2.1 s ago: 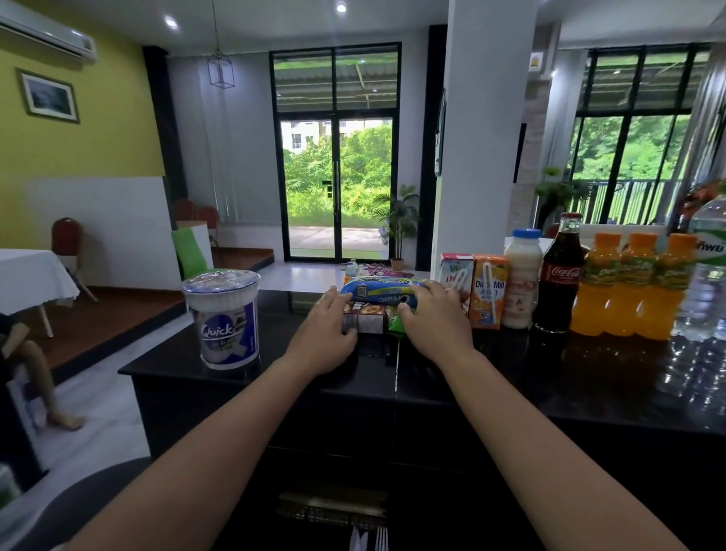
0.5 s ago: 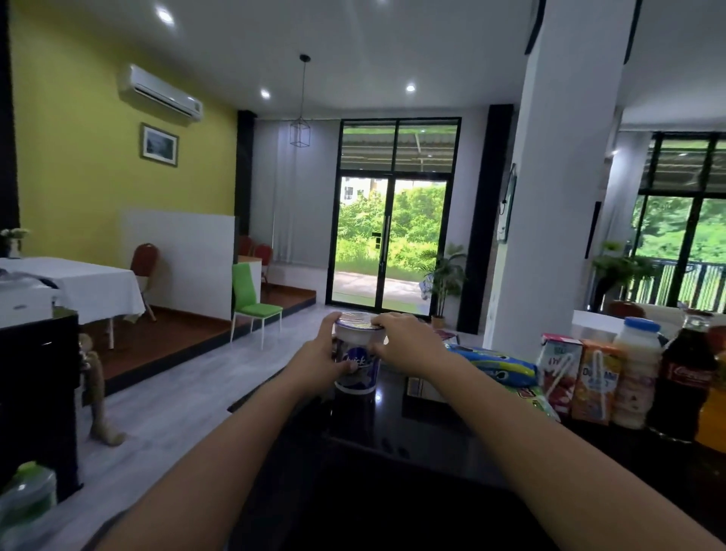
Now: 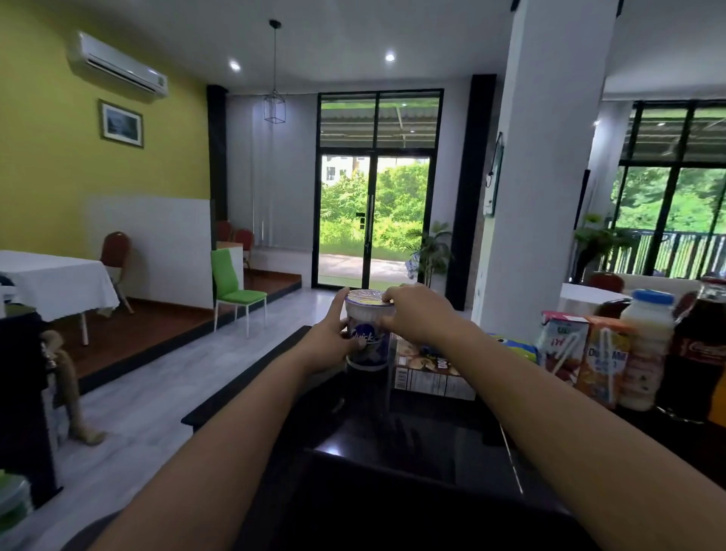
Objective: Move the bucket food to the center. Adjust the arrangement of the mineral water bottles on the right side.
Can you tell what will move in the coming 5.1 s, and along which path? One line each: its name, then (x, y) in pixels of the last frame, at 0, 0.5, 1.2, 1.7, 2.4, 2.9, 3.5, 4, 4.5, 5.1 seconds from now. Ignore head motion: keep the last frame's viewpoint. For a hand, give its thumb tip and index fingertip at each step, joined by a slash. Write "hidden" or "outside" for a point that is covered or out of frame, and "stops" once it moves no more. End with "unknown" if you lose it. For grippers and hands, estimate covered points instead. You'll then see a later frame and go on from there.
instant noodle cup: (368, 331) (377, 329) (386, 327) stops
left hand: (361, 343)/(349, 287) (373, 340)/(355, 285) (390, 334)/(382, 289) (615, 385)/(574, 326) outside outside outside outside outside outside
right hand: (379, 315)/(385, 302) (388, 314)/(393, 304) (432, 343)/(442, 307) (689, 414)/(678, 381) outside outside outside outside outside outside

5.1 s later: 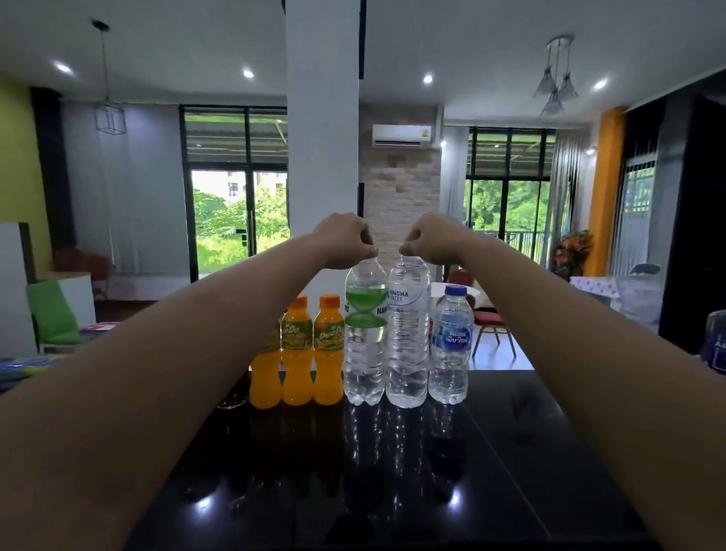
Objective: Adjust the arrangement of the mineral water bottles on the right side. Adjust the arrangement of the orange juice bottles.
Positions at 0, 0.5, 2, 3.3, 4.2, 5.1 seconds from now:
tall white-capped water bottle: (408, 329) (414, 329) (411, 331) (306, 344) stops
left hand: (379, 248)/(369, 245) (375, 252)/(378, 240) (374, 247)/(375, 245) (304, 299)/(307, 291) (308, 294)/(296, 288) (300, 297)/(310, 289)
right hand: (399, 248)/(408, 256) (391, 247)/(427, 252) (389, 247)/(425, 248) (326, 297)/(326, 293) (319, 304)/(330, 299) (326, 302)/(331, 295)

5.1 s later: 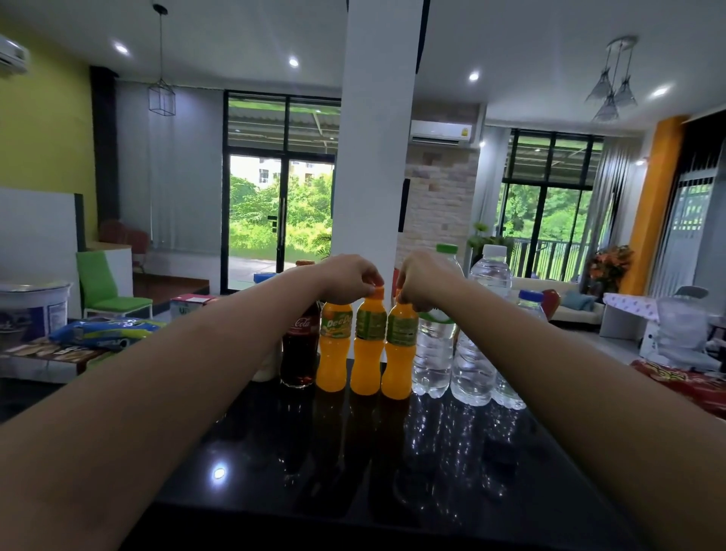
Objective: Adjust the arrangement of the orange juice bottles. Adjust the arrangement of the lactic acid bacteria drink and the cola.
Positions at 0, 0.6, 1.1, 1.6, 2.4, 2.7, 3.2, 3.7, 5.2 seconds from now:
white yogurt drink bottle with blue cap: (267, 364) (267, 364) (267, 364) (267, 364) (267, 364) (267, 364) (267, 364) (226, 329) (222, 329)
Coca-Cola glass bottle: (301, 334) (301, 334) (301, 334) (301, 334) (301, 334) (301, 334) (301, 334) (288, 327) (285, 326)
left hand: (377, 288)/(383, 281) (357, 285)/(342, 272) (348, 290)/(360, 280) (349, 286)/(351, 280) (350, 285)/(355, 277) (341, 278)/(351, 261) (285, 262)/(260, 259) (281, 278)/(264, 274) (273, 278)/(278, 274)
right hand: (400, 295)/(404, 289) (381, 288)/(381, 273) (372, 291)/(376, 284) (374, 291)/(379, 285) (372, 288)/(378, 282) (371, 281)/(372, 271) (300, 267)/(315, 254) (298, 267)/(309, 265) (317, 267)/(296, 264)

